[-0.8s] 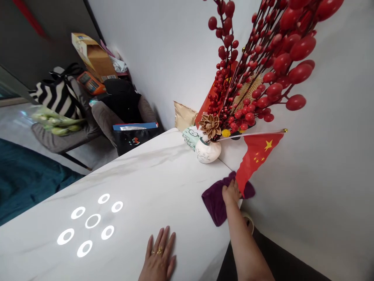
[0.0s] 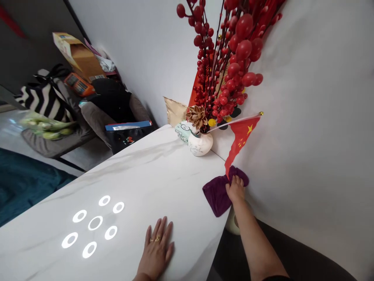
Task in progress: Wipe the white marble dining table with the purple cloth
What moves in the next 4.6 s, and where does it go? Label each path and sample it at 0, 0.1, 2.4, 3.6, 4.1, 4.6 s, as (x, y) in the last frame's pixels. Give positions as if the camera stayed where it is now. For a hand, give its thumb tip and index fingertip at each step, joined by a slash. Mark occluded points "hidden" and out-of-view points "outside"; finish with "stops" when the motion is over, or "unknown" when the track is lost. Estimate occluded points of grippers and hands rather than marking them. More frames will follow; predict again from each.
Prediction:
purple cloth: (223, 190) (219, 197) (186, 256) (183, 260) outside (217, 223)
cream oval tissue box: (235, 222) (235, 222) hidden (223, 167) stops
left hand: (170, 241)/(172, 223) (170, 241)/(171, 223) (171, 243)/(172, 224) (167, 241)/(171, 223) outside/(105, 271) outside
right hand: (229, 184)/(234, 176) (227, 192)/(233, 184) unknown

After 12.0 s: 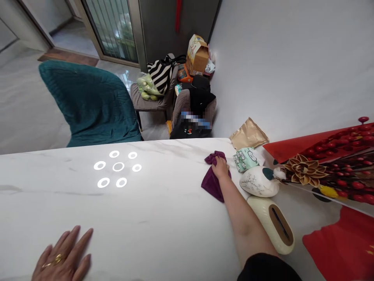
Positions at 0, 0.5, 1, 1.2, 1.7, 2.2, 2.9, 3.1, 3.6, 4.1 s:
purple cloth: (216, 176) (221, 191) (219, 183) (215, 172) (177, 196) (165, 233) (220, 155) (220, 157) (206, 165) (165, 186)
right hand: (213, 164)/(216, 156) (219, 180)/(217, 170) (216, 173)/(215, 163) (212, 158)/(215, 152) (163, 192)/(160, 180) (161, 240)/(148, 234) (215, 147)/(222, 143) (216, 154)/(222, 147) (202, 162)/(206, 155) (158, 182)/(168, 171)

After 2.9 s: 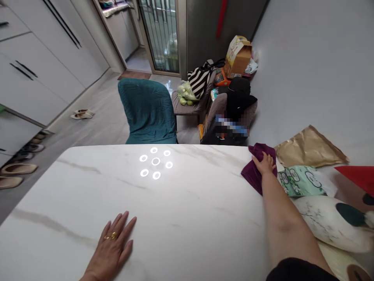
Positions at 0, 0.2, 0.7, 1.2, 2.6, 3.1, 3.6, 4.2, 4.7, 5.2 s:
purple cloth: (259, 167) (259, 170) (241, 177) (196, 192) (56, 253) (222, 218) (267, 268) outside outside outside
left hand: (129, 240)/(134, 219) (128, 240)/(135, 219) (125, 243)/(134, 222) (104, 259)/(101, 238) unknown
right hand: (254, 157)/(263, 153) (254, 165)/(262, 157) (236, 173)/(241, 164) (190, 186)/(200, 176) (46, 264)/(45, 246) (219, 219)/(223, 202) (262, 261)/(276, 252) outside/(96, 277) outside outside

